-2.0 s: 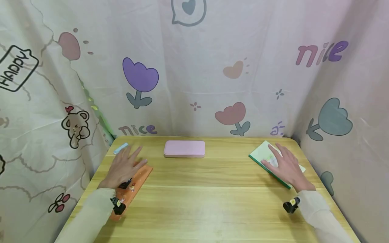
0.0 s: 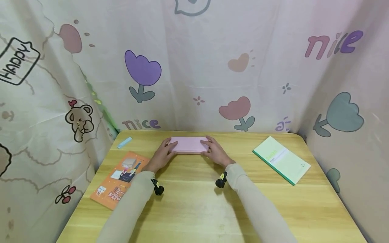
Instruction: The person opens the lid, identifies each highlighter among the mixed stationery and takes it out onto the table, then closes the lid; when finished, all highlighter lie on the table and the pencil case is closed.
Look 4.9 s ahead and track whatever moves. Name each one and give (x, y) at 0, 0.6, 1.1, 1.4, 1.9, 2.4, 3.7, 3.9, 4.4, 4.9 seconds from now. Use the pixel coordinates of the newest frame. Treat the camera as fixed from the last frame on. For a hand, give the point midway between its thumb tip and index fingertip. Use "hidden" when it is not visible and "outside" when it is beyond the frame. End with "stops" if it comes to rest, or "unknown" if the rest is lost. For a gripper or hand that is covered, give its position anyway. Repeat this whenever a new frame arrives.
pink pencil case: (189, 145) (190, 156) (191, 163) (191, 164) (192, 164) (191, 164) (191, 163) (191, 162) (191, 160) (192, 159)
left hand: (172, 148) (172, 159) (173, 167) (174, 168) (179, 168) (178, 168) (170, 146) (166, 149) (175, 159) (175, 163)
right hand: (197, 148) (200, 159) (202, 167) (202, 168) (198, 168) (198, 168) (207, 159) (205, 154) (204, 152) (196, 161)

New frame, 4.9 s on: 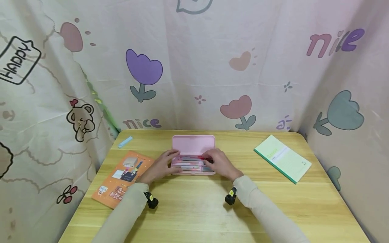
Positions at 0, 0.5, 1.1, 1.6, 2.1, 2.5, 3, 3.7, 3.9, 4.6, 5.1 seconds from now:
purple highlighter: (191, 158) (191, 158) (192, 156) (192, 157) (192, 156) (196, 153) (233, 157) (234, 163) stops
right hand: (198, 160) (196, 163) (193, 157) (188, 157) (187, 159) (198, 153) (236, 157) (238, 165) (238, 165) (238, 165) (230, 161)

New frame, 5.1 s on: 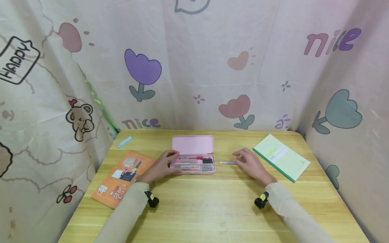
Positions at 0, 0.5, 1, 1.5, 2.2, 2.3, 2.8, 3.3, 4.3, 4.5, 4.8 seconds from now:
pink highlighter: hidden hidden hidden (189, 163) (221, 157) (226, 160) (233, 168) stops
right hand: (229, 160) (198, 162) (191, 164) (191, 162) (226, 160) (231, 163) (241, 170) (240, 172) (238, 170) (232, 164) (211, 164)

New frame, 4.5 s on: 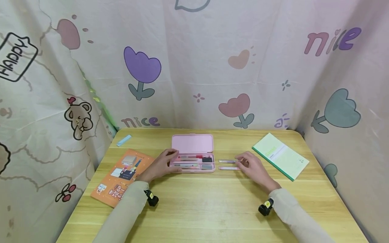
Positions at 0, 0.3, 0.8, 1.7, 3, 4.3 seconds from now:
brownish-pink highlighter: hidden hidden hidden (188, 167) (201, 162) (232, 178)
right hand: (232, 163) (211, 163) (193, 169) (191, 168) (208, 164) (239, 179)

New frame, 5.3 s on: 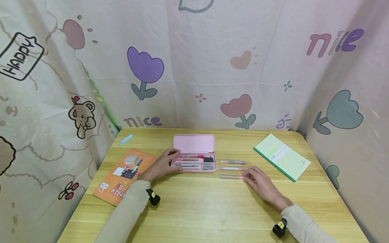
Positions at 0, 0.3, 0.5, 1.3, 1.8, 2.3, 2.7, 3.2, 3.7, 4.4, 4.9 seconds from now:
white highlighter: (189, 165) (189, 165) (189, 165) (189, 165) (189, 165) (188, 166) (189, 166) (210, 156) (235, 186) stops
right hand: (240, 180) (240, 180) (239, 181) (209, 162) (193, 166) (191, 168) (190, 167) (217, 160) (242, 189) (241, 190) (224, 166)

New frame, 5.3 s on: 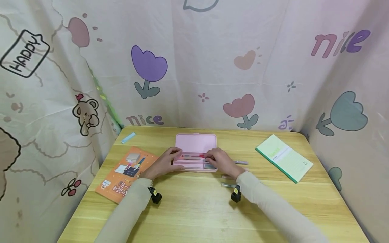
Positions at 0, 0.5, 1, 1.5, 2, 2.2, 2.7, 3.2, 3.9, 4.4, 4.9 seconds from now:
peach highlighter: (193, 158) (193, 158) (196, 156) (235, 164) (238, 194) (238, 196) (238, 197) (233, 197) stops
pale pink highlighter: hidden hidden hidden (192, 159) (192, 159) (192, 159) (192, 159) (192, 159) (192, 159) (191, 159) (219, 162)
right hand: (201, 159) (194, 160) (200, 159) (241, 168) (247, 199) (247, 201) (246, 200) (228, 176) (193, 168) (193, 167) (224, 165)

